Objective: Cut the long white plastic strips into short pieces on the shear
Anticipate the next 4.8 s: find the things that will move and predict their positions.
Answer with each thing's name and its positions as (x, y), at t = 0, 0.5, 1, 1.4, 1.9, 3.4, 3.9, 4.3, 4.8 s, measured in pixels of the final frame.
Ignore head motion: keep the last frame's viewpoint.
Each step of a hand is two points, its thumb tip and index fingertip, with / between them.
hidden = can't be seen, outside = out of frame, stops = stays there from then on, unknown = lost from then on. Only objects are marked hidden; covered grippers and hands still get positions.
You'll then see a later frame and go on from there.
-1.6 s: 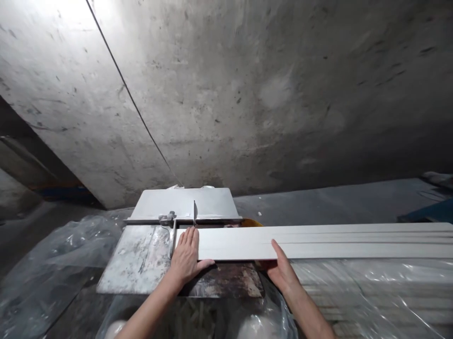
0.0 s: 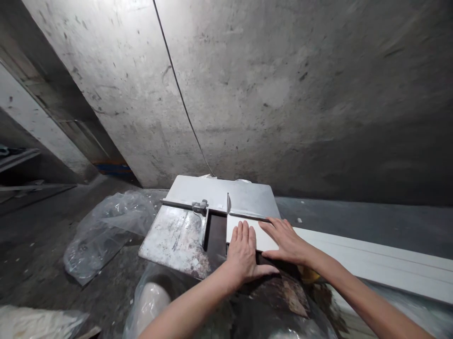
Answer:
bundle of long white plastic strips: (336, 254) (326, 251) (320, 242) (322, 216) (339, 245) (343, 245) (344, 222) (359, 260) (336, 253)
sliding saw table with fence: (218, 250) (219, 248) (218, 239) (221, 214) (219, 241) (222, 239) (222, 220) (219, 247) (219, 247)
batch of short white plastic pieces: hidden hidden hidden hidden hidden hidden (222, 205) (218, 239) hidden
left hand: (281, 275)/(253, 228) (281, 274)/(253, 228) (277, 261)/(251, 218) (269, 228)/(248, 200) (272, 251)/(251, 220) (218, 235)/(219, 200) (221, 217)/(219, 196) (212, 262)/(216, 227) (179, 268)/(177, 234)
right hand: (264, 253)/(259, 225) (266, 252)/(260, 226) (262, 241)/(258, 218) (256, 217)/(255, 198) (259, 241)/(259, 216) (244, 239)/(243, 215) (242, 218)/(241, 200) (250, 249)/(249, 224) (218, 239)/(219, 219)

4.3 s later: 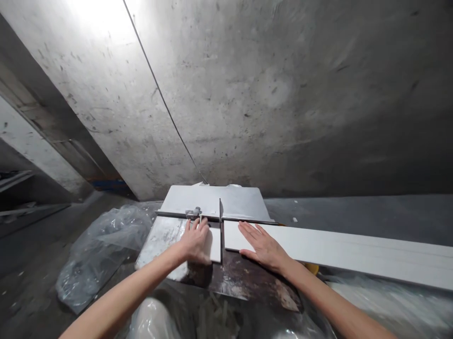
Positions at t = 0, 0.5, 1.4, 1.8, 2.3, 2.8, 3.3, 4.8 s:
bundle of long white plastic strips: (336, 250) (317, 245) (328, 212) (329, 244) (319, 246) (325, 246) (329, 212) (324, 239)
sliding saw table with fence: (214, 253) (214, 253) (216, 221) (214, 249) (213, 253) (212, 252) (216, 222) (214, 247)
batch of short white plastic pieces: hidden hidden (214, 205) (214, 230) hidden hidden hidden hidden
left hand: (208, 268)/(210, 233) (175, 277)/(171, 243) (215, 217)/(212, 193) (213, 247)/(210, 219) (187, 325)/(191, 269) (215, 248)/(211, 212) (216, 217)/(212, 193) (216, 242)/(211, 207)
right hand: (243, 252)/(240, 227) (212, 245)/(212, 225) (229, 216)/(229, 200) (233, 245)/(232, 222) (210, 245)/(211, 224) (214, 243)/(217, 217) (229, 215)/(230, 200) (229, 241)/(230, 217)

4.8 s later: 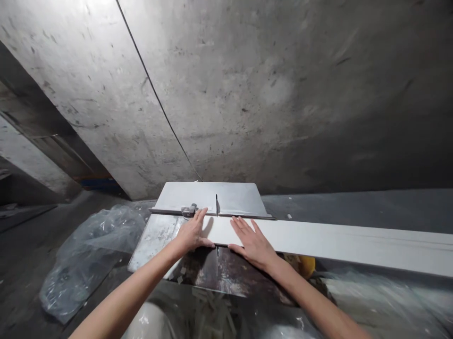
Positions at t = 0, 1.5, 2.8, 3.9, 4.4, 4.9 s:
bundle of long white plastic strips: (326, 241) (332, 252) (339, 253) (315, 211) (338, 252) (314, 249)
sliding saw table with fence: (210, 250) (210, 258) (210, 258) (211, 223) (209, 258) (209, 258)
batch of short white plastic pieces: hidden hidden hidden (210, 206) (208, 252) hidden
left hand: (212, 245)/(206, 208) (206, 262)/(197, 217) (199, 321)/(214, 286) (212, 218)/(207, 193) (206, 279)/(205, 237) (193, 280)/(185, 236)
right hand: (226, 244)/(227, 219) (210, 240)/(218, 216) (231, 254)/(230, 229) (227, 216)/(229, 200) (236, 256)/(236, 231) (206, 244)/(211, 219)

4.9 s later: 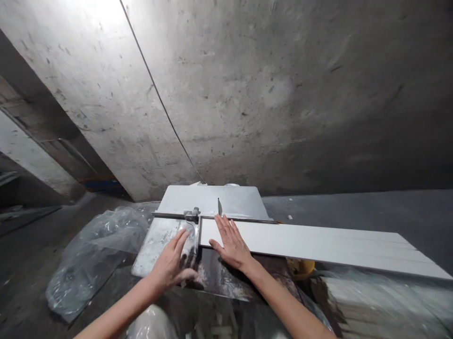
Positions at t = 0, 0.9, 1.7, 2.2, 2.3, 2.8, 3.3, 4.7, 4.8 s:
bundle of long white plastic strips: (311, 244) (300, 214) (295, 241) (292, 233) (285, 223) (294, 225) (288, 241) (285, 235) (290, 241)
sliding saw table with fence: (212, 253) (214, 225) (212, 255) (213, 246) (213, 234) (215, 237) (213, 254) (214, 248) (214, 254)
batch of short white plastic pieces: hidden hidden hidden hidden hidden (214, 219) (217, 309) hidden hidden
left hand: (198, 273)/(190, 232) (215, 223)/(211, 200) (194, 303)/(193, 252) (215, 242)/(210, 207) (214, 233)/(209, 200) (216, 234)/(209, 209) outside/(220, 287) (214, 245)/(210, 216) (212, 257)/(210, 224)
right hand: (210, 241)/(214, 217) (229, 219)/(231, 202) (209, 242)/(213, 217) (230, 241)/(231, 217) (232, 231)/(232, 211) (231, 232)/(232, 212) (221, 247)/(222, 224) (236, 243)/(237, 220) (239, 248)/(239, 224)

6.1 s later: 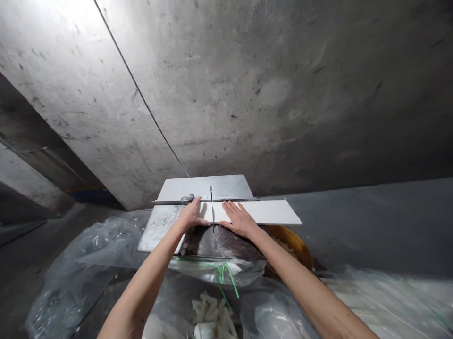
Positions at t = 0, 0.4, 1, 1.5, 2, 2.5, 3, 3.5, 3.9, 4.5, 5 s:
bundle of long white plastic strips: (252, 212) (265, 241) (241, 247) (240, 231) (246, 224) (240, 245) (229, 245) (231, 213) (237, 232) (216, 244) (218, 235)
sliding saw table with fence: (208, 230) (207, 261) (205, 270) (208, 251) (208, 244) (205, 268) (206, 269) (208, 231) (208, 252) (205, 269) (206, 255)
batch of short white plastic pieces: (205, 212) (206, 240) hidden hidden hidden hidden hidden hidden hidden hidden hidden
batch of short white plastic pieces: hidden hidden hidden hidden (206, 224) (208, 334) hidden hidden hidden hidden hidden
batch of short white plastic pieces: hidden hidden hidden hidden hidden hidden hidden (206, 214) (206, 232) hidden hidden
left hand: (209, 225)/(201, 199) (207, 261)/(202, 228) (193, 305)/(185, 250) (208, 248)/(201, 211) (210, 241)/(203, 215) outside/(210, 308) (208, 264)/(200, 223) (208, 226)/(201, 199) (208, 249)/(203, 220) (189, 312)/(183, 259) (208, 250)/(202, 214)
right hand: (220, 221)/(221, 204) (226, 255)/(226, 228) (202, 248)/(211, 222) (225, 242)/(226, 221) (223, 235)/(225, 215) (215, 257)/(218, 234) (207, 251)/(214, 225) (221, 223)/(223, 205) (224, 245)/(226, 222) (198, 254)/(202, 229) (221, 247)/(222, 224)

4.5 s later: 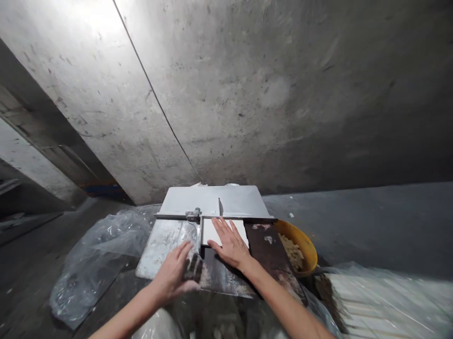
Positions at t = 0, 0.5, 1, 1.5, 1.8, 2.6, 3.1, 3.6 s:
bundle of long white plastic strips: (224, 233) (226, 226) (232, 211) (228, 235) (214, 232) (215, 212) (214, 220) (213, 232)
sliding saw table with fence: (214, 253) (215, 243) (216, 227) (214, 254) (214, 254) (216, 228) (215, 238) (215, 253)
batch of short white plastic pieces: hidden hidden (215, 211) (222, 313) hidden hidden hidden hidden
left hand: (201, 288)/(195, 244) (216, 239)/(211, 206) (217, 224)/(212, 204) (214, 306)/(224, 286) (198, 312)/(194, 263) (216, 225)/(209, 197) (217, 234)/(211, 210) (217, 250)/(210, 220)
right hand: (208, 241)/(211, 219) (228, 236)/(230, 216) (226, 219)/(229, 204) (223, 247)/(225, 225) (205, 242)/(209, 223) (216, 229)/(230, 208) (220, 232)/(230, 214) (219, 241)/(222, 228)

